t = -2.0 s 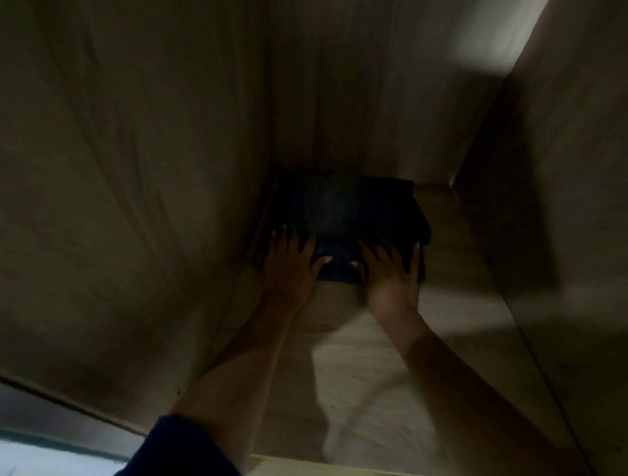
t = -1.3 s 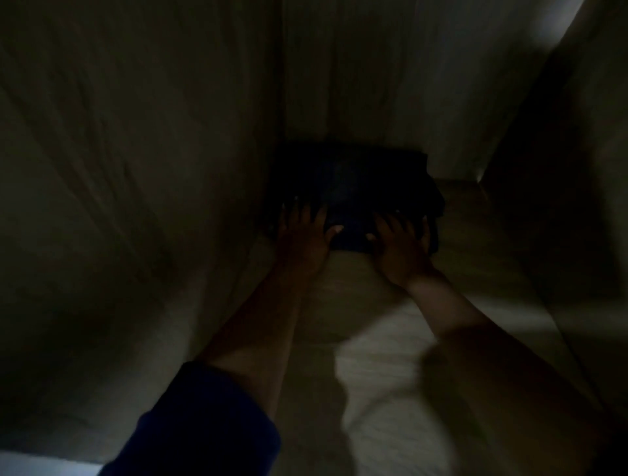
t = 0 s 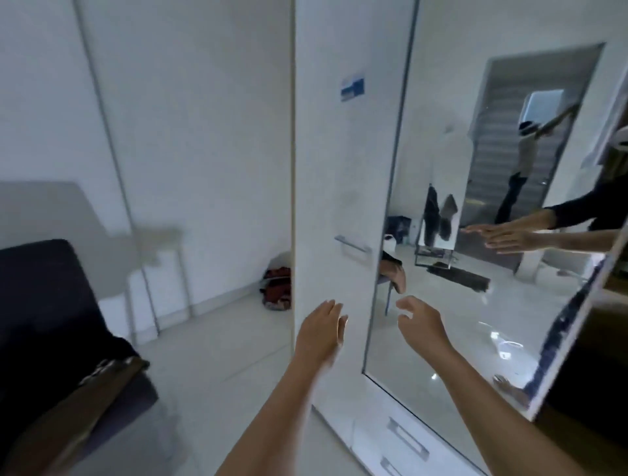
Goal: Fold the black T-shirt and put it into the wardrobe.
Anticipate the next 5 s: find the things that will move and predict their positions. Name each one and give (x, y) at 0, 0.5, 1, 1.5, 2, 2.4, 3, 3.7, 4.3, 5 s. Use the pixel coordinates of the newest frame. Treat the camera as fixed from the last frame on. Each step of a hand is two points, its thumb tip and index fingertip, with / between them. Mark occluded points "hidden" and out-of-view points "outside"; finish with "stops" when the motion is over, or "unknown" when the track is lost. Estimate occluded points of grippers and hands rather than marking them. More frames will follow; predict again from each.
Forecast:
black T-shirt with cat print: (54, 378) (54, 378) (54, 378) (54, 378) (54, 378) (50, 384) (5, 336) (16, 262) (51, 239) (83, 246)
left hand: (343, 325)/(342, 331) outside/(1, 314) outside (9, 327)/(13, 331) (25, 378)/(29, 369) (27, 385)/(26, 388) (37, 294)/(17, 292) (18, 212)/(17, 197) outside/(2, 147) (59, 191)/(67, 189)
right hand: (406, 318)/(397, 308) (111, 312)/(108, 309) (55, 303)/(50, 304) (74, 320)/(68, 320) (18, 393)/(46, 390) (22, 401)/(26, 403) (30, 326)/(26, 328) (49, 218)/(52, 213) (95, 201)/(97, 200) (103, 177)/(107, 190)

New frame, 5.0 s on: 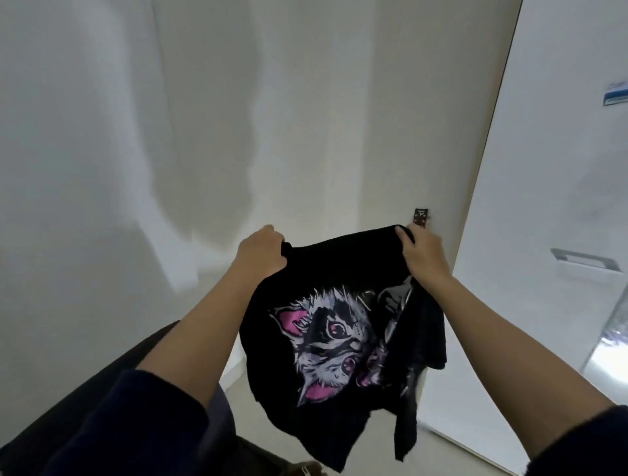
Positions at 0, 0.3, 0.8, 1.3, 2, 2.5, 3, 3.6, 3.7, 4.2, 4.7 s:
black T-shirt with cat print: (341, 339) (331, 342) (274, 385) outside outside outside outside outside outside outside outside
left hand: (278, 255)/(277, 249) (254, 245)/(257, 233) (183, 285)/(181, 259) (103, 358)/(115, 352) outside (189, 398)/(182, 406) (261, 388)/(257, 391) outside/(247, 473) outside outside outside
right hand: (396, 226)/(403, 246) (384, 298)/(392, 296) (417, 377)/(412, 367) outside outside outside outside/(417, 472) outside outside outside outside

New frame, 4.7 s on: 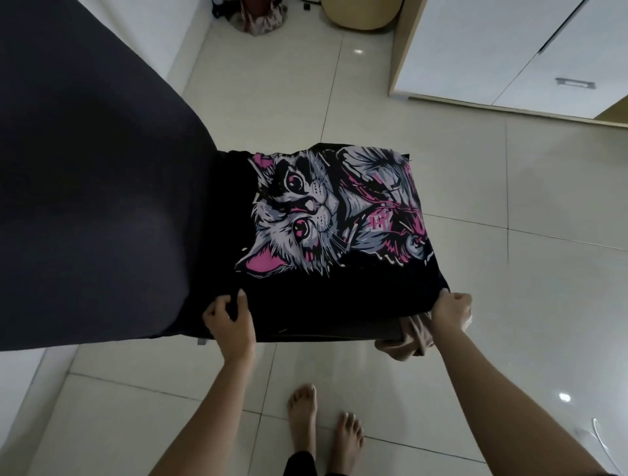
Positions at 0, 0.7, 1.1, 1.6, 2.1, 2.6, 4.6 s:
black T-shirt with cat print: (324, 238) (332, 234) (343, 223) (355, 205) (362, 179) (377, 136) (340, 235)
left hand: (239, 292)/(240, 300) (229, 287)/(229, 286) (222, 273)/(229, 272) (214, 238)/(227, 243) (172, 164)/(173, 156) outside/(78, 20) (195, 305)/(186, 325)
right hand: (448, 295)/(446, 299) (441, 281)/(434, 273) (488, 250)/(498, 251) (509, 218)/(520, 210) (533, 218)/(544, 212) (623, 136)/(545, 185) (516, 294)/(521, 291)

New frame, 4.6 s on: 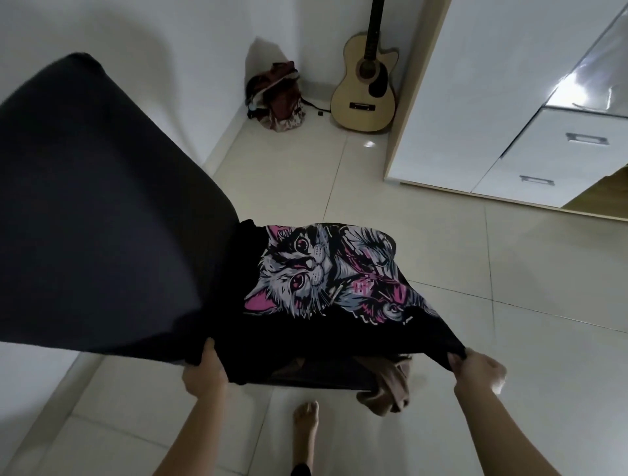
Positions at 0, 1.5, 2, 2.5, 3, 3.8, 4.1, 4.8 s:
black T-shirt with cat print: (324, 292) (321, 268) (335, 192) (348, 209) (321, 299) (306, 287) (304, 292) (300, 290)
left hand: (209, 339)/(198, 357) (246, 271)/(249, 280) (249, 173)/(250, 177) (235, 215)/(234, 224) (247, 358)/(231, 364) (247, 268)/(243, 278) (248, 267)/(242, 267) (276, 275)/(284, 259)
right hand: (462, 350)/(467, 348) (407, 302)/(404, 301) (448, 193)/(441, 196) (480, 226)/(478, 235) (437, 355)/(439, 358) (296, 272)/(300, 249) (297, 273)/(300, 265) (306, 270)/(297, 268)

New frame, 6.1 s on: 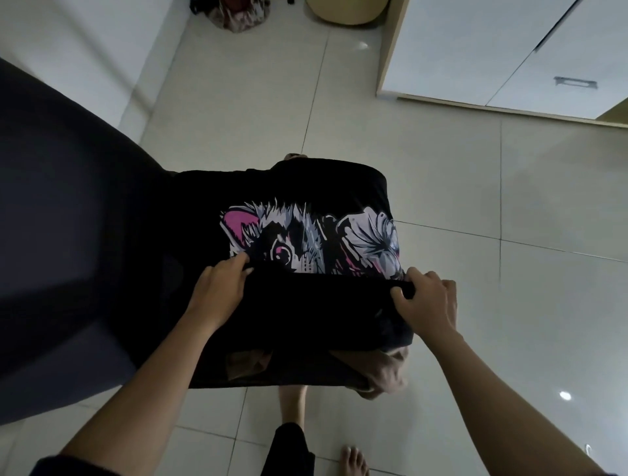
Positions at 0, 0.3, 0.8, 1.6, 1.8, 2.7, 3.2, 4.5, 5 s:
black T-shirt with cat print: (299, 263) (301, 264) (278, 263) (277, 267) (278, 257) (296, 229) (290, 249) (287, 281) (291, 287)
left hand: (249, 266)/(247, 270) (246, 267)/(235, 276) (198, 278)/(180, 260) (200, 240)/(205, 220) (244, 183)/(250, 169) (311, 161)/(305, 158) (249, 172)/(243, 172) (221, 256)/(204, 249) (224, 316)/(205, 294)
right hand: (398, 285)/(408, 293) (424, 299)/(423, 292) (380, 279)/(378, 260) (343, 257)/(343, 243) (349, 209)/(350, 197) (347, 164)/(344, 157) (397, 205)/(397, 205) (458, 229)/(459, 223) (463, 272)/(460, 265)

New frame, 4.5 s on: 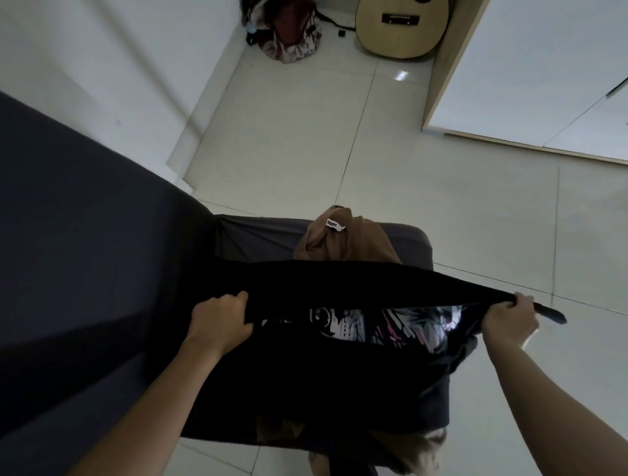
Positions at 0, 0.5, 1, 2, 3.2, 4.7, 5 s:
black T-shirt with cat print: (324, 343) (327, 347) (326, 349) (321, 352) (321, 349) (318, 354) (315, 354)
left hand: (261, 312)/(245, 302) (258, 374)/(240, 342) (296, 343)/(294, 317) (275, 362)/(270, 354) (241, 329)/(221, 305) (219, 353)/(210, 332) (215, 375)/(218, 382)
right hand: (514, 308)/(514, 297) (517, 355)/(513, 343) (439, 351)/(439, 328) (456, 385)/(450, 380) (446, 358)/(428, 374) (429, 353)/(447, 342) (269, 372)/(271, 333)

